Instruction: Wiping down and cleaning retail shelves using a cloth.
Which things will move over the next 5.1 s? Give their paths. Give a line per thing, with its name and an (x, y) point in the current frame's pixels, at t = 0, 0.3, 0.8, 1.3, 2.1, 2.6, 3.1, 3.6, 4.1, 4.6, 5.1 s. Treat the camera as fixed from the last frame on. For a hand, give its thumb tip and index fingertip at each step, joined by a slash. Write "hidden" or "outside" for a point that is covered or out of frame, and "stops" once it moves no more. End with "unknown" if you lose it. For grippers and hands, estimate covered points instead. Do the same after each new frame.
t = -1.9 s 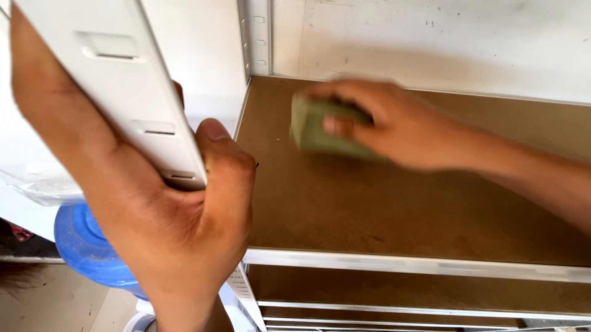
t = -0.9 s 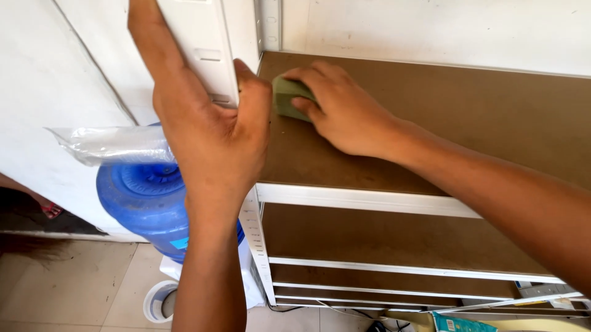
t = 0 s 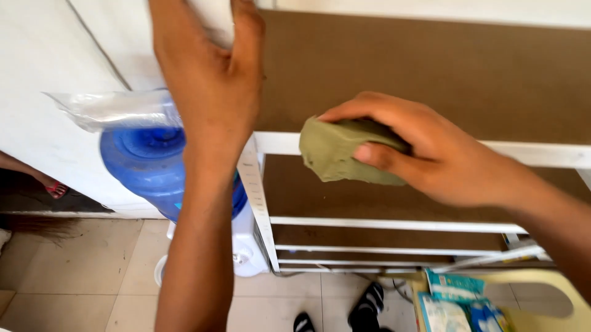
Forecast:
olive green cleaning cloth: (349, 151) (436, 265) outside outside outside outside outside hidden hidden hidden hidden
left hand: (238, 34)/outside (406, 283)/(395, 228) outside outside outside outside outside unknown
right hand: (356, 160)/(327, 127) (442, 290)/(474, 233) outside outside outside unknown

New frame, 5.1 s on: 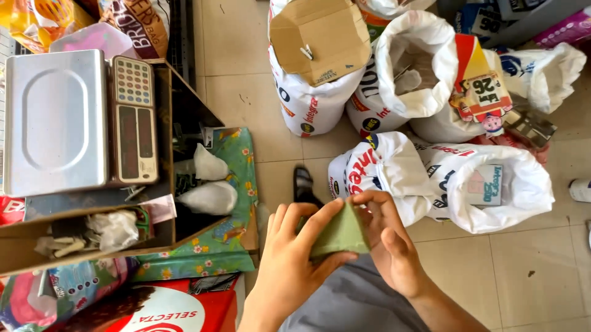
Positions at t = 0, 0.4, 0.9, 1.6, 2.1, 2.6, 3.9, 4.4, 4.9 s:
olive green cleaning cloth: (339, 232) (310, 81) outside outside outside outside outside outside outside
left hand: (355, 259)/(338, 201) (297, 92)/(268, 28) outside outside outside outside outside outside outside
right hand: (386, 229)/(358, 202) (334, 75)/(328, 62) outside outside outside outside outside unknown

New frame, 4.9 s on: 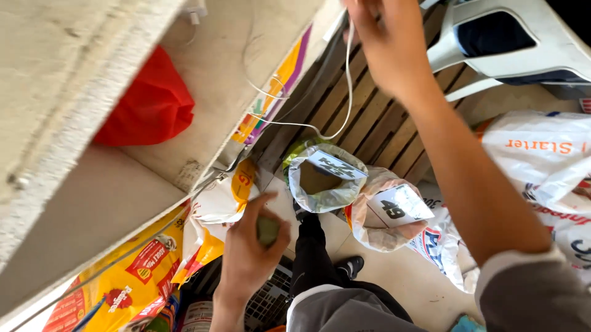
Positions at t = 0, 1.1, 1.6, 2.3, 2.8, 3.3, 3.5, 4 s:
olive green cleaning cloth: (267, 230) (505, 323) outside outside outside outside outside outside
white charging cable: (319, 132) outside outside outside outside outside outside outside
left hand: (292, 226)/(277, 193) (513, 330)/(504, 320) outside outside outside/(579, 320) outside outside outside

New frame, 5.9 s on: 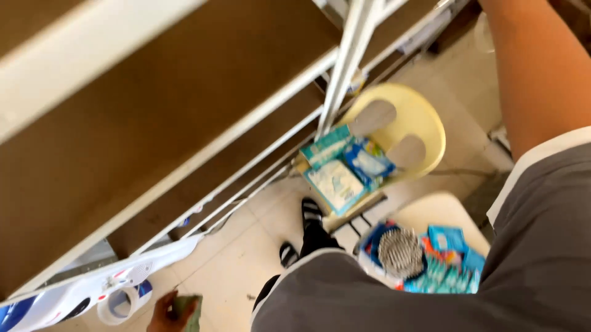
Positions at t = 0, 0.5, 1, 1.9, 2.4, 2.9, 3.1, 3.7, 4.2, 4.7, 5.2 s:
olive green cleaning cloth: (187, 311) (216, 287) (217, 238) outside hidden hidden hidden hidden hidden outside outside
left hand: (196, 305)/(175, 293) (228, 282)/(204, 266) (230, 242)/(204, 214) outside unknown

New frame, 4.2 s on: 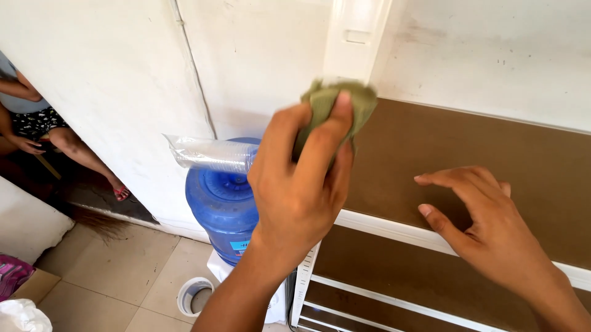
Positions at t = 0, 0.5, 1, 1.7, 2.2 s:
olive green cleaning cloth: (336, 113) (316, 196) (363, 256) outside outside
left hand: (337, 131)/(345, 102) (320, 202)/(321, 188) (351, 258)/(334, 230) (369, 43)/outside (367, 56)/outside
right hand: (419, 212)/(424, 185) (425, 202)/(426, 178) (374, 252)/(371, 195) outside outside

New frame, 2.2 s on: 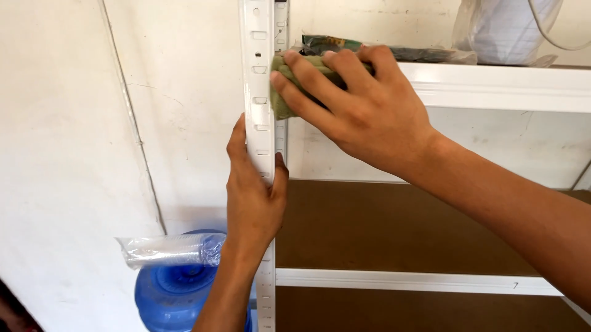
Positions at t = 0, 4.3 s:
olive green cleaning cloth: (300, 85) outside
right hand: (310, 88)/(280, 70) outside

